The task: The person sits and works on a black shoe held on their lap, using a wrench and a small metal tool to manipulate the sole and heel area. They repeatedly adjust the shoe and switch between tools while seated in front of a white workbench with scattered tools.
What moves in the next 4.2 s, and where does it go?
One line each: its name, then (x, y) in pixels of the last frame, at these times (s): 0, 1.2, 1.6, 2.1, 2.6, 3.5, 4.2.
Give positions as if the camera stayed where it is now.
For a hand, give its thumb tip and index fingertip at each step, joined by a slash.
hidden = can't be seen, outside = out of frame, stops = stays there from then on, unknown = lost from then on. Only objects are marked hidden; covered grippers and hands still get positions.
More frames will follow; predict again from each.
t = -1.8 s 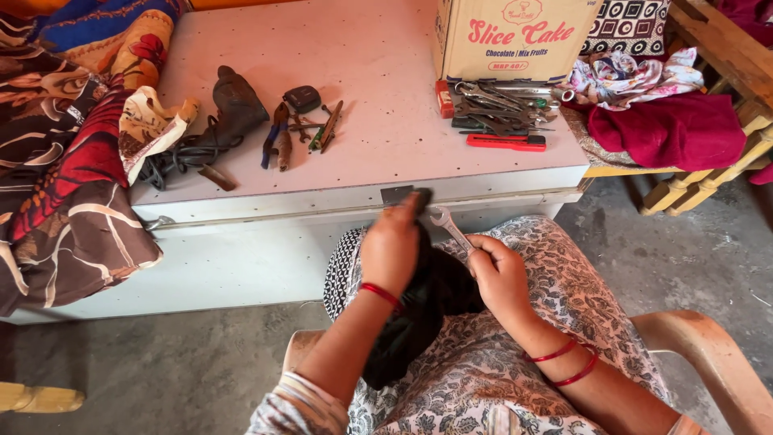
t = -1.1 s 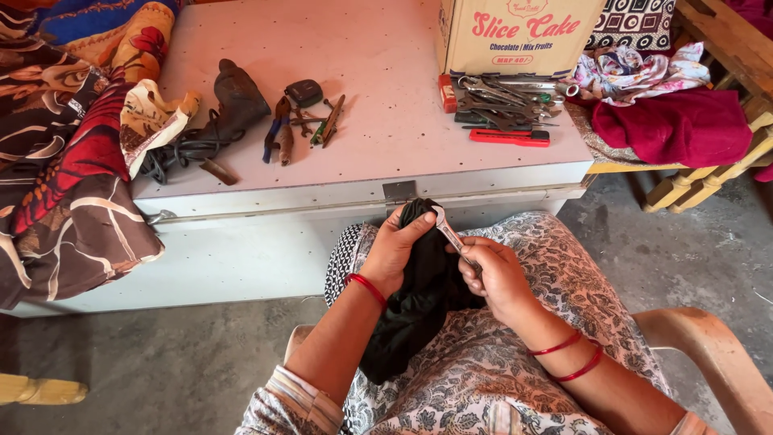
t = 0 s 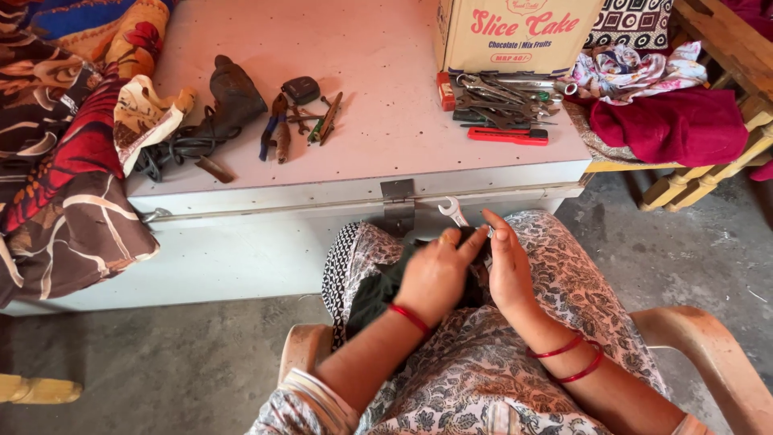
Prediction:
silver open-ended wrench: (469, 230) (455, 237) (461, 242) (469, 243) (479, 243) (480, 247) (482, 240)
black cloth: (386, 294) (422, 304) (426, 306) (413, 307) (421, 307) (425, 309) (409, 304)
left hand: (458, 258)/(483, 225) (422, 224)/(430, 201) (431, 233)/(443, 211) (447, 233)/(454, 209) (444, 250)/(466, 220) (438, 246)/(462, 216) (449, 252)/(476, 220)
right hand: (503, 231)/(487, 211) (468, 251)/(460, 233) (468, 250)/(461, 233) (481, 241)/(470, 237) (504, 233)/(485, 225) (526, 245)/(489, 221) (516, 245)/(492, 219)

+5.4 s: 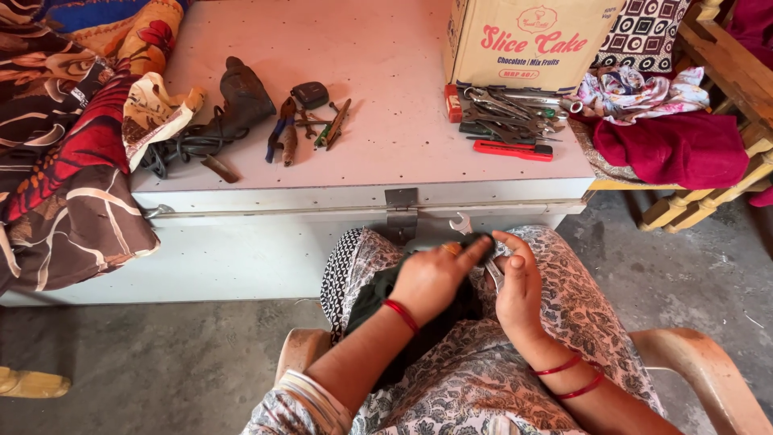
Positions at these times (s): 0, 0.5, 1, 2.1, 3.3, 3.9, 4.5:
silver open-ended wrench: (486, 256) (486, 256) (484, 257) (461, 251) (478, 247) (475, 248) (463, 258)
left hand: (453, 262)/(483, 236) (461, 268)/(490, 243) (450, 263)/(479, 235) (432, 222)/(437, 226) (438, 257)/(462, 220) (453, 259)/(454, 226) (436, 250)/(423, 245)
right hand: (517, 260)/(494, 236) (517, 260)/(495, 233) (517, 261)/(492, 235) (459, 269)/(467, 250) (498, 243)/(481, 240) (480, 254)/(475, 241) (477, 259)/(467, 252)

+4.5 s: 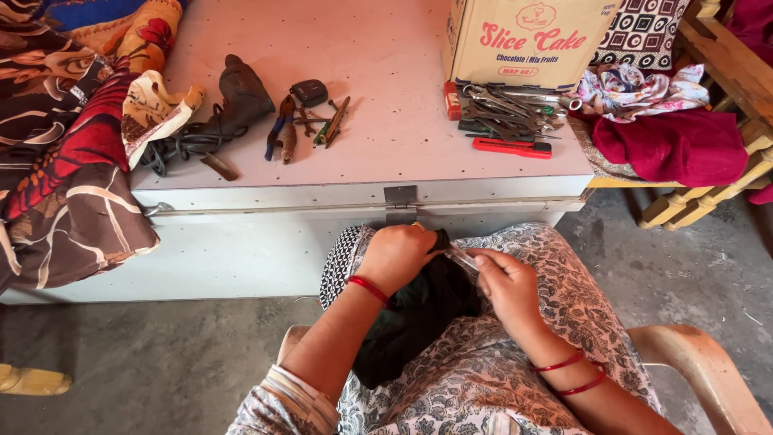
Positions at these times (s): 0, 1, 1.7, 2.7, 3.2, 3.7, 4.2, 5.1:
silver open-ended wrench: (464, 259) (479, 253) (475, 255) (478, 254) (470, 249) (468, 240) (472, 243) (485, 255)
black cloth: (414, 312) (422, 313) (412, 310) (424, 309) (406, 308) (390, 295) (391, 295) (389, 319)
left hand: (437, 251)/(424, 246) (441, 253)/(463, 218) (448, 256)/(465, 232) (425, 244)/(446, 221) (452, 264)/(476, 237) (459, 272)/(480, 237) (458, 267)/(481, 236) (453, 260)/(475, 230)
right hand: (478, 260)/(468, 253) (510, 245)/(484, 240) (488, 252)/(479, 240) (491, 257)/(478, 249) (494, 256)/(480, 250) (495, 251)/(482, 250) (496, 252)/(481, 239) (513, 247)/(488, 237)

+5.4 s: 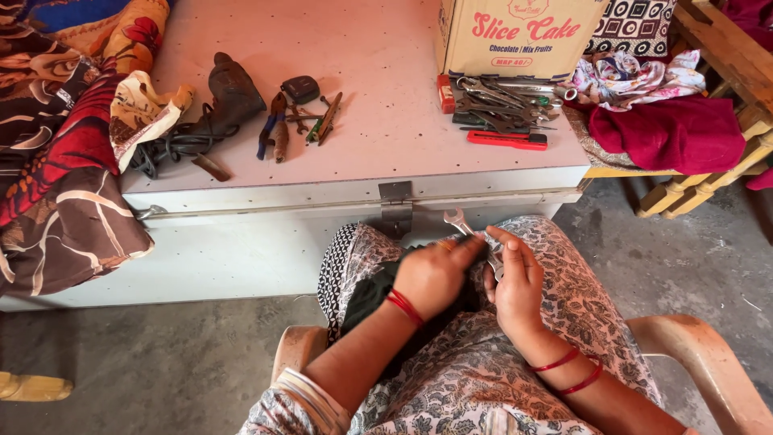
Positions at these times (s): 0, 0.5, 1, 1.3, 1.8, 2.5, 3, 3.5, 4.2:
silver open-ended wrench: (481, 244) (484, 239) (482, 246) (479, 249) (477, 248) (456, 241) (478, 268) (458, 250) (433, 228)
black cloth: (417, 334) (394, 302) (406, 306) (418, 315) (416, 314) (391, 294) (424, 316) (391, 298) (427, 301)
left hand: (455, 262)/(477, 234) (462, 268)/(485, 243) (454, 259)/(471, 237) (451, 260)/(468, 237) (451, 261)/(468, 239) (466, 276)/(482, 246) (446, 261)/(461, 239) (462, 270)/(474, 253) (440, 238)/(442, 233)
right hand: (513, 240)/(490, 231) (517, 239)/(492, 232) (510, 241)/(485, 236) (505, 243)/(481, 238) (505, 241)/(480, 236) (497, 244)/(481, 235) (488, 247)/(472, 237) (491, 243)/(474, 236) (466, 256)/(466, 269)

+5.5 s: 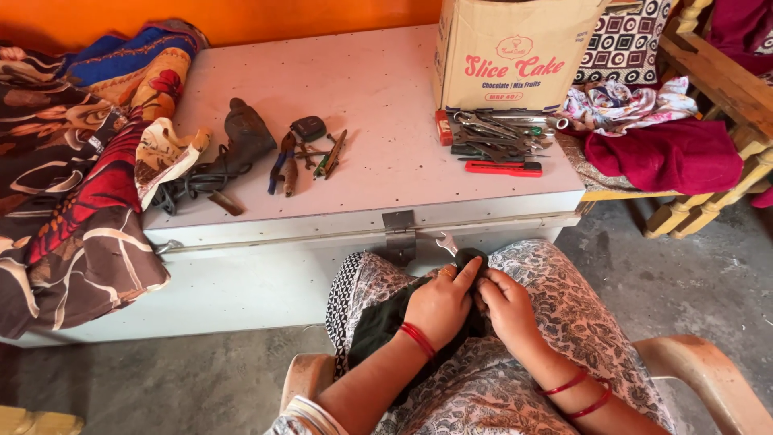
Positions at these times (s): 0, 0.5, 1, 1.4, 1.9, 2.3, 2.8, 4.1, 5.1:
silver open-ended wrench: (454, 251) (455, 250) (453, 263) (448, 272) (458, 267) (452, 270) (452, 270) (459, 280) (459, 278)
black cloth: (396, 320) (397, 318) (416, 318) (421, 323) (418, 325) (416, 326) (422, 321) (414, 336) (418, 328)
left hand: (461, 287)/(474, 258) (456, 284)/(476, 253) (398, 241)/(399, 215) (410, 235)/(411, 230) (425, 247)/(430, 243) (420, 251)/(429, 248) (419, 247)/(421, 237) (429, 258)/(432, 234) (419, 262)/(434, 233)
right hand: (479, 281)/(471, 287) (481, 280)/(473, 282) (468, 286)/(459, 279) (455, 292)/(457, 283) (465, 283)/(466, 279) (463, 289)/(466, 283) (460, 288)/(463, 283) (473, 280)/(462, 304) (474, 280)/(464, 306)

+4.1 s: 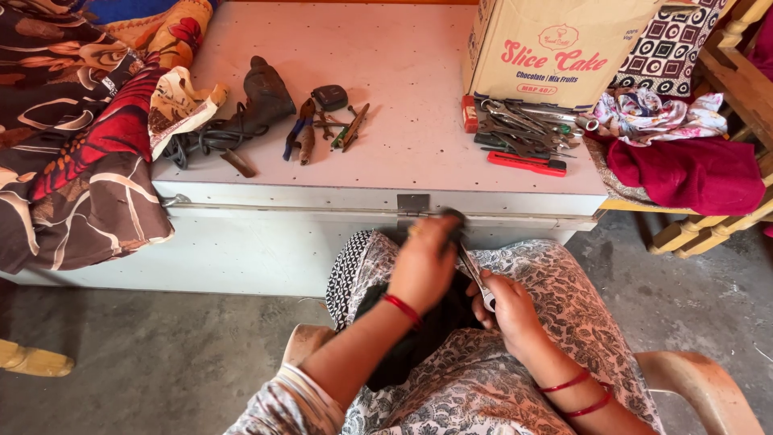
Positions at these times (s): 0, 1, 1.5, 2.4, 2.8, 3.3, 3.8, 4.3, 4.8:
silver open-ended wrench: (473, 272) (473, 269) (476, 271) (483, 272) (484, 269) (487, 248) (476, 259) stops
left hand: (449, 246)/(455, 221) (437, 249)/(456, 221) (441, 253)/(461, 222) (450, 262)/(475, 227) (446, 257)/(470, 223) (425, 244)/(438, 215) (436, 250)/(458, 220) (435, 251)/(451, 219) (449, 255)/(446, 240)
right hand: (488, 273)/(474, 296) (489, 273)/(475, 298) (490, 272)/(477, 296) (496, 272)/(482, 294) (497, 271)/(484, 293) (496, 270)/(489, 280) (482, 278)/(480, 284) stops

